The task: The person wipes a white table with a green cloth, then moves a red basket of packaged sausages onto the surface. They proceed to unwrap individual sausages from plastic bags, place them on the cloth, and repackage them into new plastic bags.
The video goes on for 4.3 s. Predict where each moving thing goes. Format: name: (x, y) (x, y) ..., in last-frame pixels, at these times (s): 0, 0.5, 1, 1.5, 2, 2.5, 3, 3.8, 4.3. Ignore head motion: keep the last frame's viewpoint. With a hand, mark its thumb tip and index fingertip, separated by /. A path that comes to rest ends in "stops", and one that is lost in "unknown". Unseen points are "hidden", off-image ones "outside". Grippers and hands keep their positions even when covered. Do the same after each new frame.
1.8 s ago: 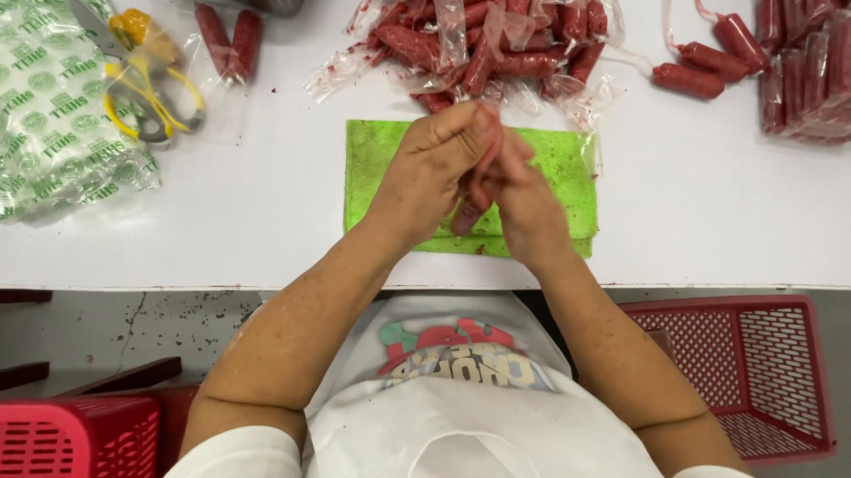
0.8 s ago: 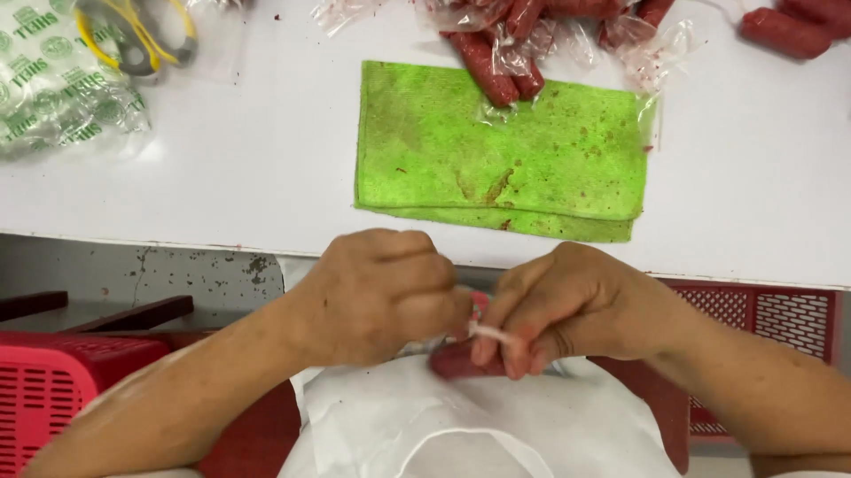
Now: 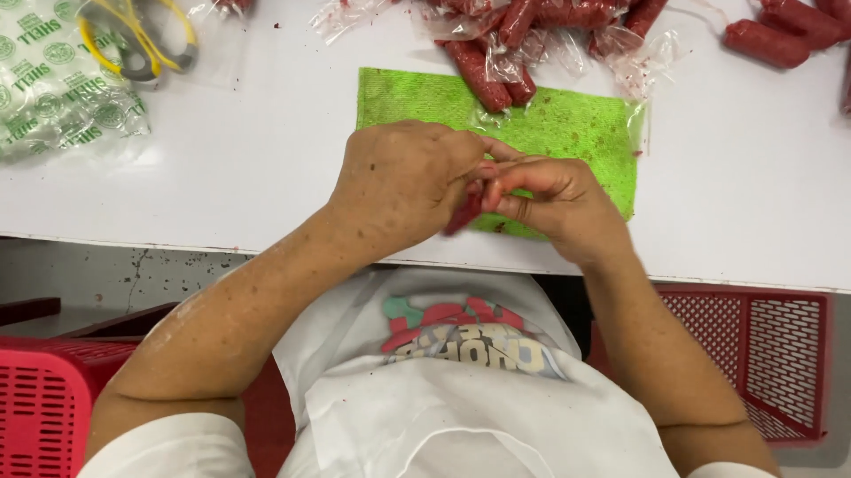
red sausage in clear plastic wrap: (464, 212) (467, 199) (499, 184) (529, 171) (751, 60) stops
red sausage in clear plastic wrap: outside outside outside outside (537, 1) (509, 147) (486, 179) (464, 224) (424, 251)
left hand: (495, 165)/(467, 174) (481, 199)/(456, 183) (465, 177)/(476, 171) outside/(484, 2) outside outside/(561, 6) (545, 50)/(534, 102) (433, 289)/(426, 294) (431, 223)/(446, 227)
right hand: (485, 204)/(486, 206) (482, 199)/(464, 175) (445, 177)/(447, 154) (557, 112)/(536, 137) outside (507, 152)/(494, 174) (481, 173)/(475, 188) (467, 290)/(449, 281) (470, 218)/(468, 212)

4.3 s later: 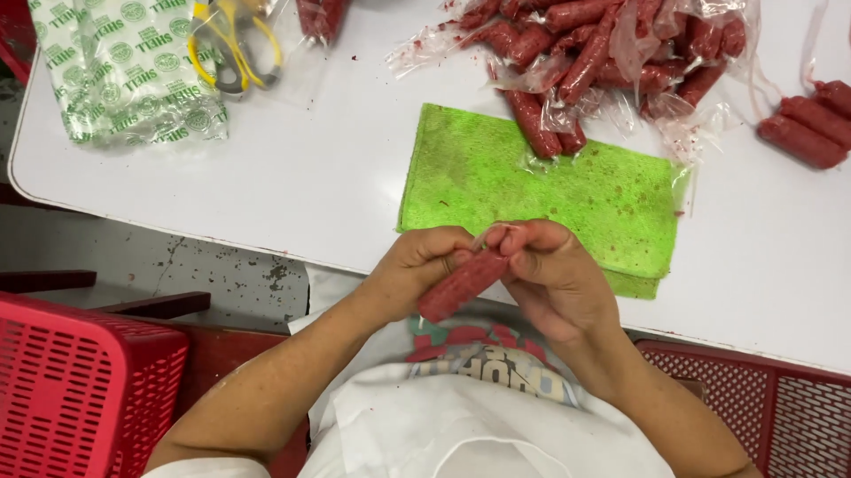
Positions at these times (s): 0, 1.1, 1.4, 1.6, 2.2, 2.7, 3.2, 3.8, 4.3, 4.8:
red sausage in clear plastic wrap: (463, 284) (500, 229) (502, 222) (507, 225) (495, 260) (483, 293) (553, 206) (525, 218) (690, 141) outside
small yellow hand tool: hidden (443, 208) (485, 235) (500, 238) (374, 129) stops
left hand: (471, 258)/(485, 264) (469, 224)/(462, 185) (506, 246)/(507, 209) (508, 235)/(513, 202) (467, 243)/(469, 265) (478, 271)/(502, 274) (536, 198)/(515, 200) (526, 255)/(504, 217) (533, 216)/(543, 222) outside
right hand: (511, 260)/(509, 253) (500, 288)/(495, 283) (506, 288)/(494, 283) (506, 289)/(495, 284) (468, 237)/(449, 230) (556, 273)/(561, 281) (544, 213)/(545, 211) (524, 228)/(525, 206) (510, 223)/(505, 220) outside

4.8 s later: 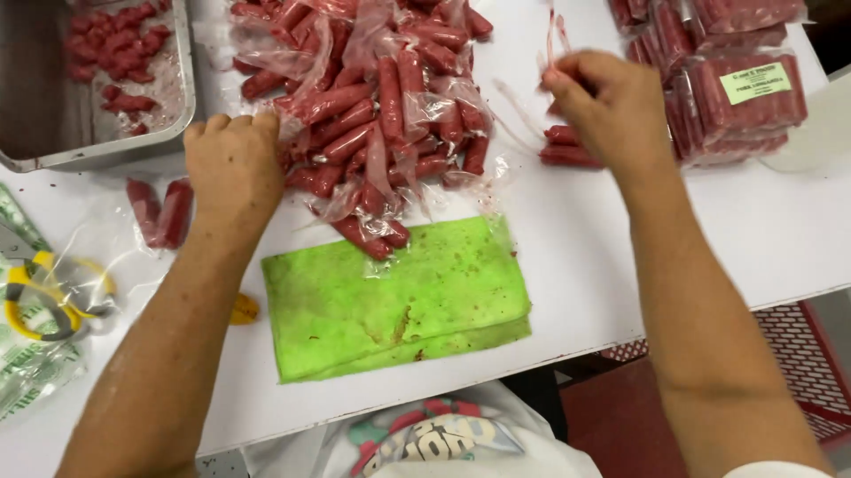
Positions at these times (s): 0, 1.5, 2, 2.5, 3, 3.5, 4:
red sausage in clear plastic wrap: (558, 100) hidden hidden hidden hidden (502, 59) (502, 59)
red sausage in clear plastic wrap: hidden (399, 339) (353, 358) (386, 344) (377, 333) (382, 309) (518, 215)
left hand: (262, 152)/(260, 110) (395, 415)/(405, 425) (393, 344)/(409, 358) (352, 310)/(350, 325) (393, 343)/(371, 331) (379, 309)/(388, 302) (359, 170)/(368, 143)
right hand: (547, 91)/(543, 80) (403, 401)/(388, 414) (390, 318)/(385, 311) (394, 330)/(389, 331) (394, 338)/(375, 318) (374, 309)/(373, 281) (491, 159)/(479, 180)

